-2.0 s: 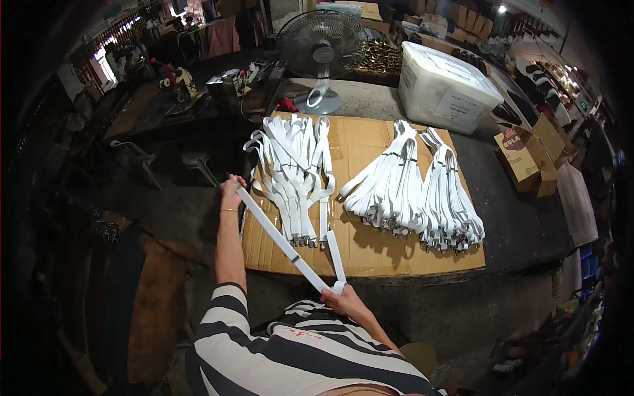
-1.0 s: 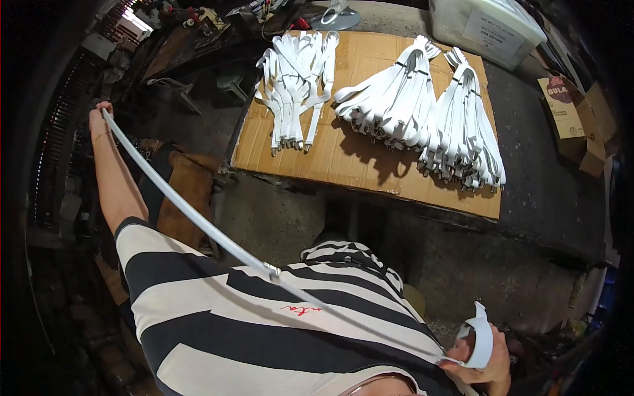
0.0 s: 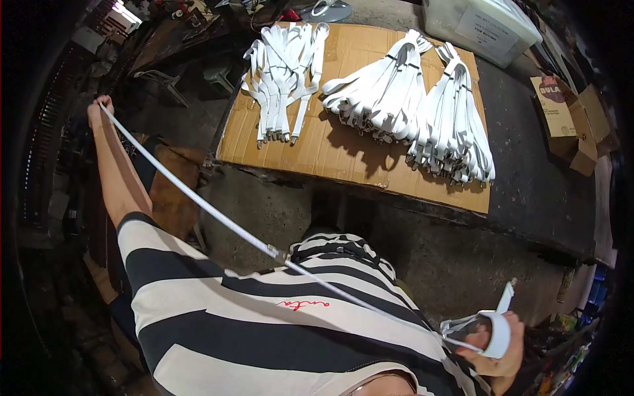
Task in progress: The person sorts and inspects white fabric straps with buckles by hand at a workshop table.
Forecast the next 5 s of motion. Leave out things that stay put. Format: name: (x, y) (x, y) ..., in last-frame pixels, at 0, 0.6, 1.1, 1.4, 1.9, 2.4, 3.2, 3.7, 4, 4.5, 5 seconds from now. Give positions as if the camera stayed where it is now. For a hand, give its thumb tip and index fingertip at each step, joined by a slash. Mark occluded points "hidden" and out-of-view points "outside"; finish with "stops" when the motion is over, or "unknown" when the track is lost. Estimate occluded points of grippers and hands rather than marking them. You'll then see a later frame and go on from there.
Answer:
white Y-shaped suspender strap: (327, 285) (314, 309) (334, 258) (352, 253) (400, 241) (409, 258) (398, 270) (406, 279) (406, 282) (364, 315) (365, 338)
left hand: (89, 97)/(88, 100) (103, 88)/(101, 92) (226, 178)/(230, 186) (293, 218)/(296, 225) (400, 234)/(392, 252) (411, 263)/(404, 269) (396, 273)/(387, 273) (396, 278)/(382, 278) (396, 285)/(387, 279) (337, 297)/(337, 292) (319, 309)/(327, 302)
right hand: (456, 357)/(483, 339) (446, 368)/(471, 350) (379, 281)/(383, 285) (386, 257)/(381, 266) (411, 238)/(406, 236) (435, 254)/(433, 251) (472, 285)/(470, 280) (482, 297)/(482, 293) (484, 304)/(484, 301) (502, 359)/(500, 361) (499, 395)/(498, 394)

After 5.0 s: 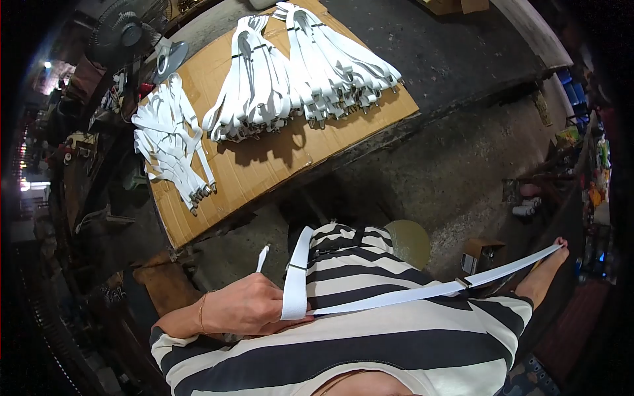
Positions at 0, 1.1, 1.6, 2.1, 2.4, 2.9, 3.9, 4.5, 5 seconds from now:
white Y-shaped suspender strap: (396, 297) (384, 201) (319, 247) (327, 188) (377, 131) (363, 52) outside outside (307, 22)
left hand: (300, 321)/(302, 311) (373, 208)/(348, 205) (381, 249)/(375, 237) (321, 196)/(311, 170) (348, 149)/(363, 118) (343, 163)/(351, 157) (354, 145)/(366, 143) (345, 71)/(350, 76) (344, 75)/(348, 78)
right hand: (562, 243)/(560, 242) (432, 210)/(422, 208) (395, 200)/(375, 206) (384, 113)/(360, 131) unknown

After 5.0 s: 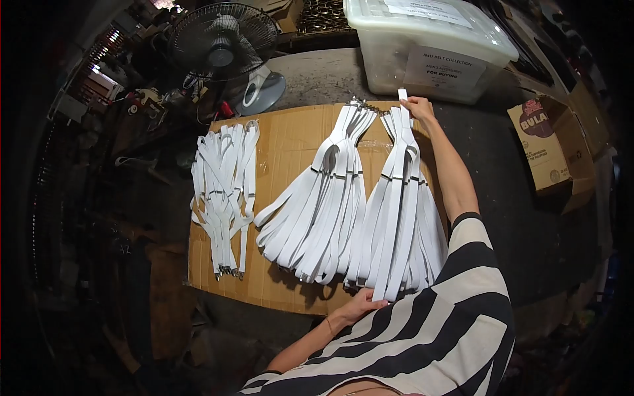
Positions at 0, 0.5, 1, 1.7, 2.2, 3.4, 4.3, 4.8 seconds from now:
white Y-shaped suspender strap: (404, 188) (398, 186) (401, 189) (402, 191) (402, 185) (394, 204) hidden hidden
left hand: (386, 302)/(392, 297) (380, 300)/(387, 294) (365, 306)/(365, 304) (397, 188)/(385, 174) (400, 164)/(387, 147) (364, 302)/(369, 288) (194, 275)/(196, 270) (217, 242)/(205, 237)
right hand: (400, 100)/(402, 106) (392, 113)/(395, 115) (405, 122)/(409, 128) (407, 149)/(412, 151) (411, 159)/(414, 157) (439, 225)/(438, 218) (211, 299)/(212, 297) (237, 228)/(249, 222)

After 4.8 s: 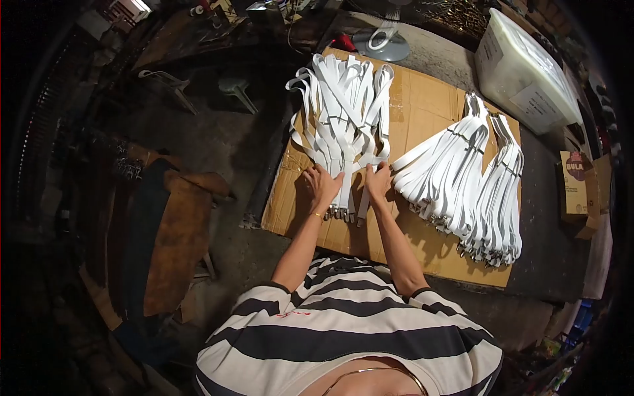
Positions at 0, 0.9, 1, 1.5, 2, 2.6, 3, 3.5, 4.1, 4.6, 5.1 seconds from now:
loose bundle of white suspender straps: (342, 124) (330, 127) (326, 130) (332, 131) (342, 127) (342, 129) (341, 127) (339, 125) (344, 126) (335, 120) (341, 124)
left hand: (342, 175)/(318, 166) (322, 196)/(308, 177) (318, 203)/(304, 182) (328, 187)/(309, 168) (312, 166)/(316, 165) (291, 106)/(286, 103) (306, 112)/(296, 100) (295, 113)/(293, 99) (303, 122)/(298, 117) (295, 115)/(295, 117) (311, 108)/(313, 102)
right hand: (368, 165)/(381, 163) (335, 164)/(341, 162) (330, 169)/(336, 167) (334, 175)/(341, 179) (319, 166)/(341, 147) (322, 167)/(338, 155) (324, 167)/(338, 156) (297, 129)/(301, 124) (295, 112)/(311, 108) (307, 86)/(305, 84) (341, 138)/(338, 135)

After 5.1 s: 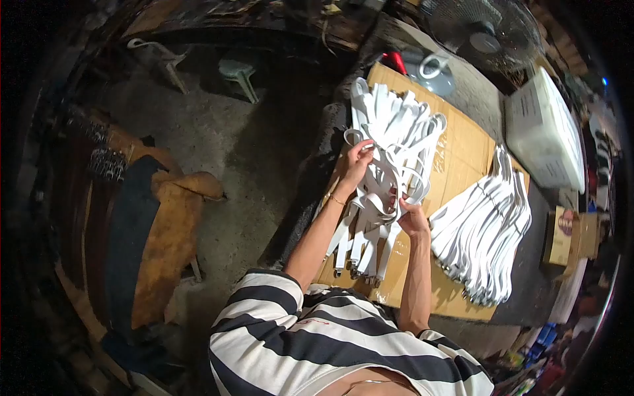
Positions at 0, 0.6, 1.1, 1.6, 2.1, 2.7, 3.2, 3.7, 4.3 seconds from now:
loose bundle of white suspender straps: (388, 166) (389, 176) (391, 173) (392, 177) (396, 177) (393, 181) (395, 191) (395, 208) (403, 226)
left hand: (371, 152)/(373, 142) (364, 211)/(353, 194) (372, 234)/(355, 203) (370, 251)/(359, 222) (379, 235)/(363, 204) (380, 214)/(358, 190) (384, 231)/(379, 227) (388, 258)/(384, 251) (390, 282)/(385, 276)
right hand: (400, 198)/(394, 189) (393, 212)/(401, 209) (386, 199)/(414, 184) (391, 208)/(417, 197) (399, 214)/(419, 209) (399, 220)/(418, 214) (391, 229)/(408, 212) (389, 258)/(407, 231) (404, 287)/(433, 264)

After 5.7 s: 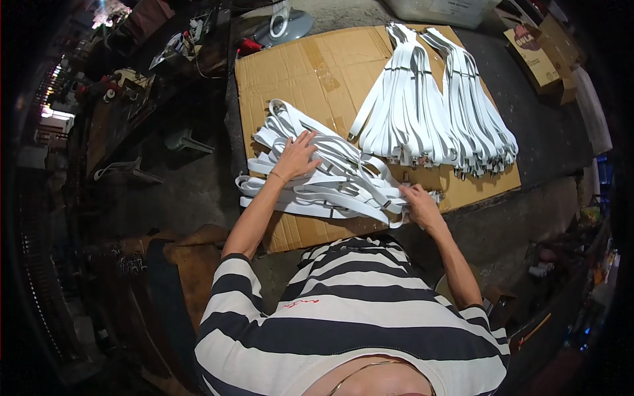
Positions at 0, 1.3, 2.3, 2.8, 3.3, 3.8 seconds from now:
loose bundle of white suspender straps: (322, 173) (354, 186) (353, 187) (343, 180) (333, 186) (345, 186)
left hand: (318, 161)/(314, 151) (391, 223)/(393, 218) (375, 214)/(372, 213) (378, 212)/(372, 202) (337, 189)/(327, 190) (374, 233)/(368, 215)
right hand: (410, 208)/(402, 189) (434, 223)/(440, 216) (443, 210)/(444, 202) (438, 195)/(440, 190) (408, 220)/(412, 216) (395, 238)/(394, 219)

